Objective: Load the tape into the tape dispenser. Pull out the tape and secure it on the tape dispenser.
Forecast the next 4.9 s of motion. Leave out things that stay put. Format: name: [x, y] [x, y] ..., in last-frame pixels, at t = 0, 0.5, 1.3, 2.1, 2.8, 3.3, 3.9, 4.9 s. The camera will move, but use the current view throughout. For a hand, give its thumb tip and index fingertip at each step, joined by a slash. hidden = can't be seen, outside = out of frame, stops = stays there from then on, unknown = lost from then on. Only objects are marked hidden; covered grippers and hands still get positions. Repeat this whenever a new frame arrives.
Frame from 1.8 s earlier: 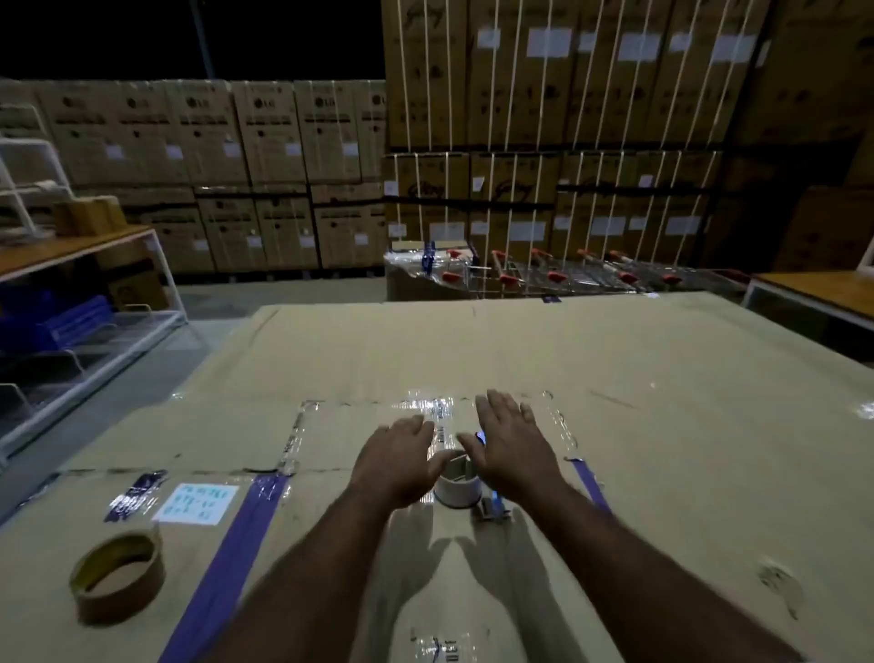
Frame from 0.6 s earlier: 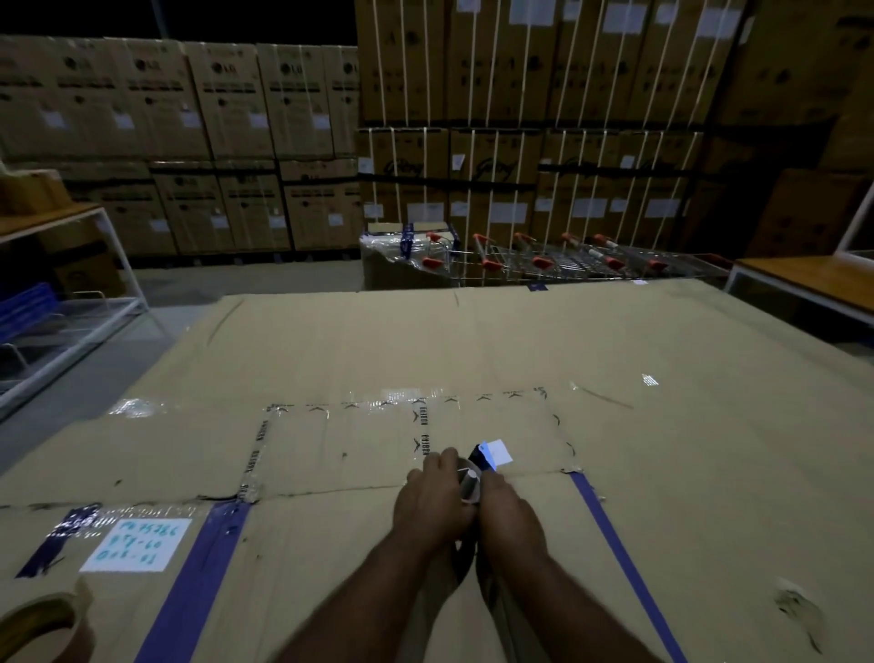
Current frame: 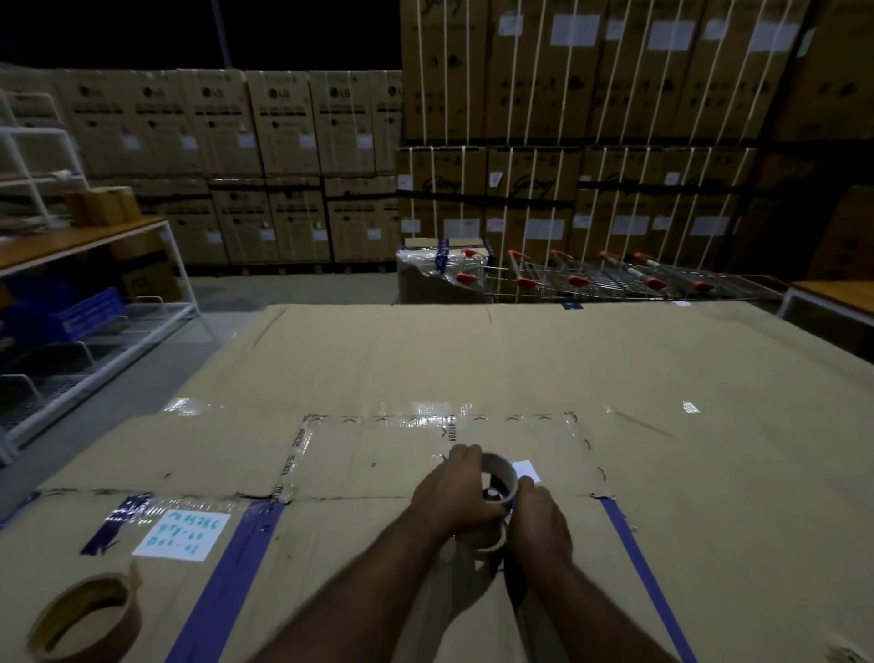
brown tape roll: [85, 622] [85, 622] [98, 627] [176, 523] [396, 524] [451, 510] [457, 500] [461, 495]
nearly empty pale tape roll: [493, 481] [480, 465] [198, 508] [186, 516] [175, 522] stops
left hand: [504, 504]/[481, 462] [494, 496]/[485, 454] [99, 564]/[118, 534] [149, 507]/[159, 508] [354, 479]/[375, 472] [415, 494]/[433, 464] [407, 448]/[408, 441] [412, 431]/[414, 426]
right hand: [512, 500]/[512, 500] [483, 503]/[476, 445] [199, 531]/[230, 519] [169, 518]/[214, 511] [396, 500]/[411, 463] [455, 484]/[463, 483] [467, 490]/[444, 466] [470, 488]/[463, 462]

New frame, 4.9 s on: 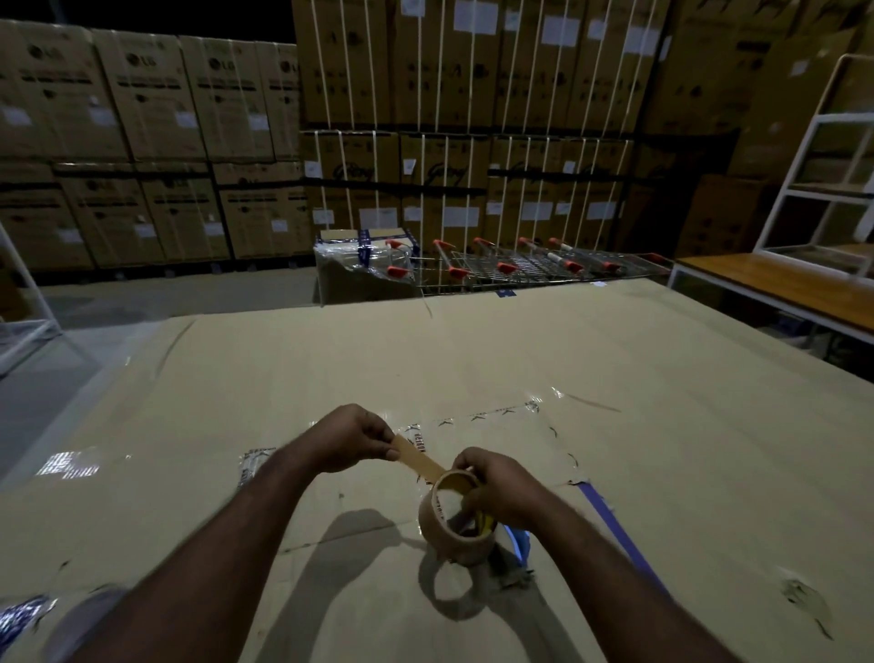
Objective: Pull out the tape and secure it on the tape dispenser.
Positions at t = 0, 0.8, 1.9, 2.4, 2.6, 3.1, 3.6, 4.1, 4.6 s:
brown tape roll: [457, 517] [454, 527] [545, 523] [530, 532] [536, 534] [532, 538] [530, 540] [529, 544] [525, 545]
left hand: [395, 456]/[394, 449] [381, 453]/[383, 448] [458, 480]/[457, 483] [453, 475]/[452, 477] [454, 475]/[454, 480] [449, 483]/[450, 487] [445, 493]/[449, 497] [443, 488]/[445, 493] [441, 497]/[444, 508]
right hand: [468, 508]/[457, 481] [468, 522]/[460, 524] [553, 503]/[554, 500] [494, 503]/[496, 475] [499, 495]/[506, 491] [504, 502]/[508, 485] [499, 505]/[506, 485] [500, 505]/[516, 478] [486, 518]/[513, 478]

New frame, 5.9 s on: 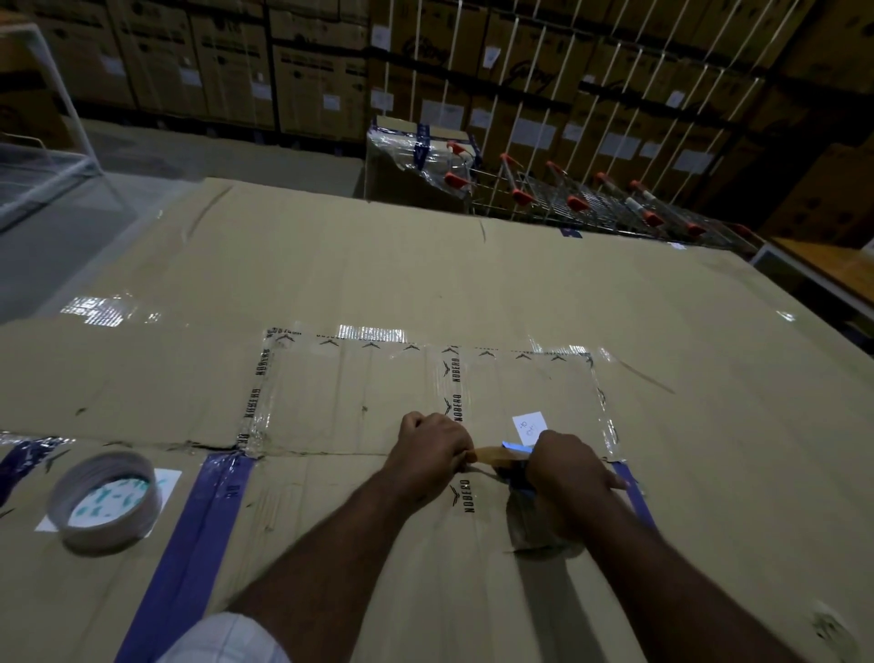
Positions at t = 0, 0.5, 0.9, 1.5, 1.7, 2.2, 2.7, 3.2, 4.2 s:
blue tape dispenser: [516, 463] [516, 463] [516, 463] [516, 463] [516, 463] [516, 463] [519, 464] [516, 465] [539, 468]
left hand: [470, 454]/[465, 459] [462, 471]/[467, 448] [510, 488]/[500, 449] [496, 476]/[491, 464] [496, 476]/[488, 461] [498, 488]/[486, 471] [500, 474]/[484, 464] [498, 476]/[477, 465] [502, 496]/[494, 486]
right hand: [528, 475]/[541, 455] [524, 477]/[543, 451] [529, 473]/[546, 450] [521, 476]/[546, 448] [524, 482]/[550, 450] [518, 485]/[543, 458] [518, 464]/[535, 461] [522, 475]/[541, 460] [561, 539]/[556, 488]

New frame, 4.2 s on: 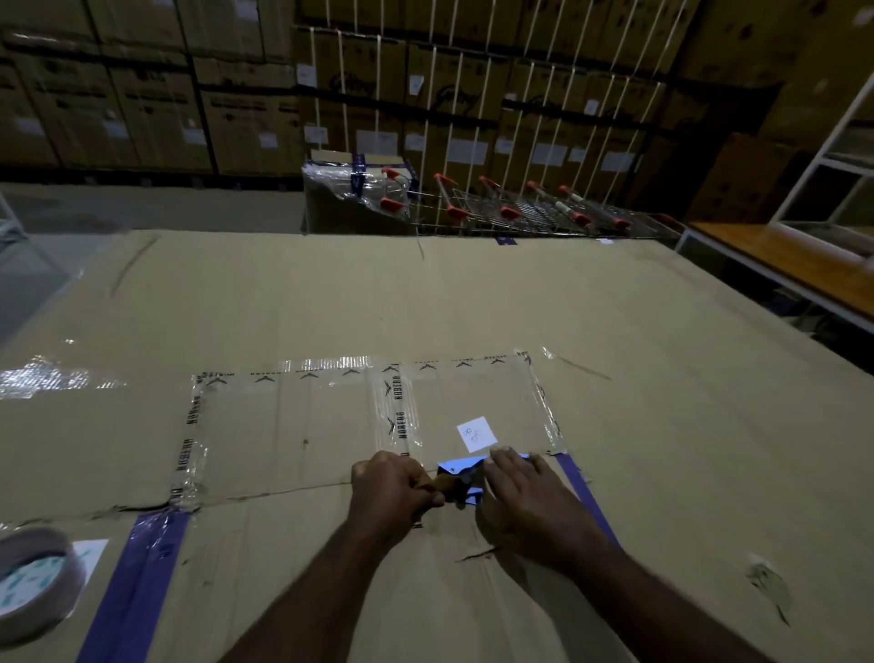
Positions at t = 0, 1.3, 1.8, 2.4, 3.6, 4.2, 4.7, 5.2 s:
brown tape roll: [500, 521] [497, 517] [490, 508] [474, 510] [483, 510] [473, 521] [464, 476] [435, 486]
blue tape dispenser: [468, 477] [468, 477] [463, 472] [451, 475] [453, 474] [440, 486] [466, 437] [456, 450]
left hand: [446, 506]/[436, 497] [446, 502]/[425, 500] [427, 528]/[413, 493] [400, 532]/[398, 470] [429, 484]/[423, 459] [455, 536]/[447, 524] [438, 482]/[446, 470] [389, 377]/[418, 422]
right hand: [507, 538]/[500, 489] [498, 527]/[495, 475] [481, 516]/[482, 470] [479, 540]/[466, 469] [479, 482]/[483, 453] [449, 465]/[471, 464] [473, 412]/[452, 452] [467, 465]/[444, 468]

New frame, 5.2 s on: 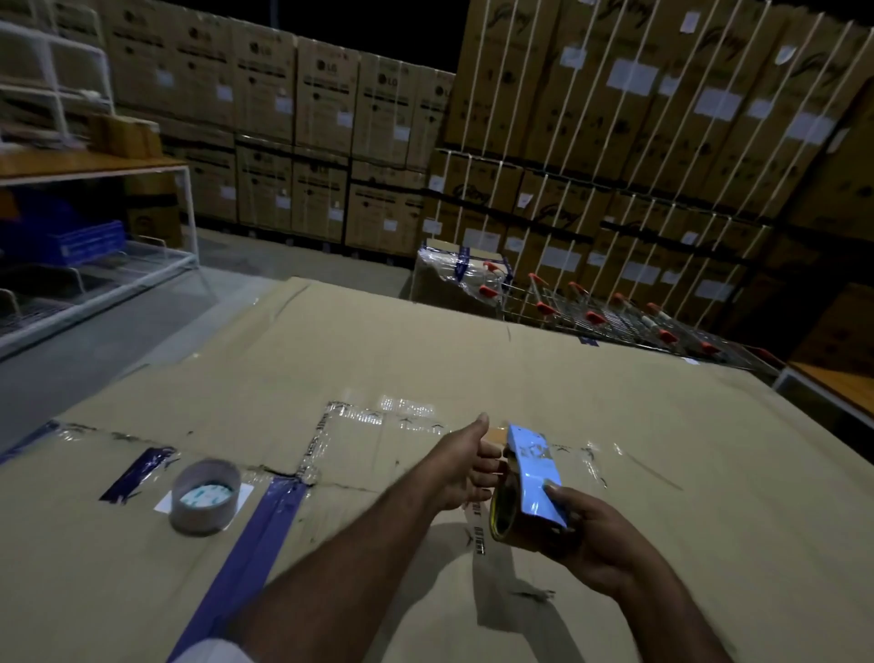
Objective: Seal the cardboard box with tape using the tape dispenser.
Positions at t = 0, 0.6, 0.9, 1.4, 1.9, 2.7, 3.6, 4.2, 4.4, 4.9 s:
brown tape roll: [511, 509] [500, 550] [499, 554] [493, 567] outside outside hidden hidden hidden hidden
blue tape dispenser: [535, 478] [525, 523] [525, 531] [512, 534] [510, 619] outside outside outside outside outside
left hand: [489, 414]/[503, 456] [498, 435]/[504, 479] [495, 463]/[505, 469] [489, 463]/[489, 459] [498, 524]/[491, 523] [477, 636]/[458, 660] outside outside outside outside
right hand: [541, 495]/[520, 495] [529, 576]/[511, 539] [525, 583]/[511, 545] [475, 578]/[511, 562] [477, 662]/outside outside outside outside outside outside

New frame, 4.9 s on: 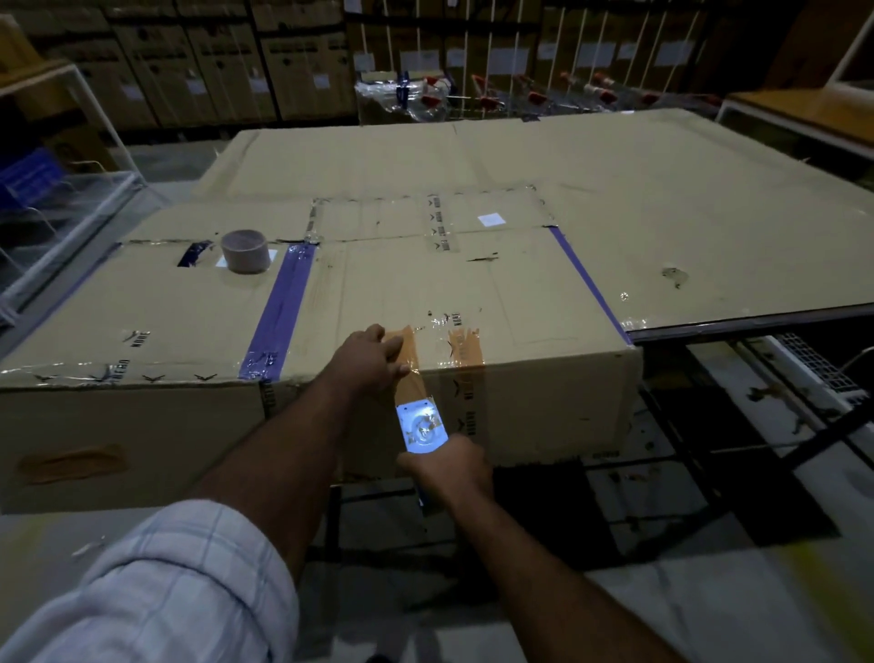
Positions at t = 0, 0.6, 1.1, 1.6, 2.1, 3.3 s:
brown tape roll: hidden hidden hidden hidden [447, 427] [426, 213]
blue tape dispenser: [422, 428] [426, 456] [419, 440] [428, 472] [423, 383] [437, 183]
left hand: [407, 366]/[397, 337] [406, 367]/[399, 336] [407, 370]/[399, 339] [407, 371]/[400, 341] [411, 386]/[400, 335] [410, 221]/[424, 209]
right hand: [397, 459]/[418, 458] [401, 484]/[426, 484] [390, 459]/[420, 457] [407, 500]/[425, 499] [427, 397]/[439, 395] [428, 190]/[433, 206]

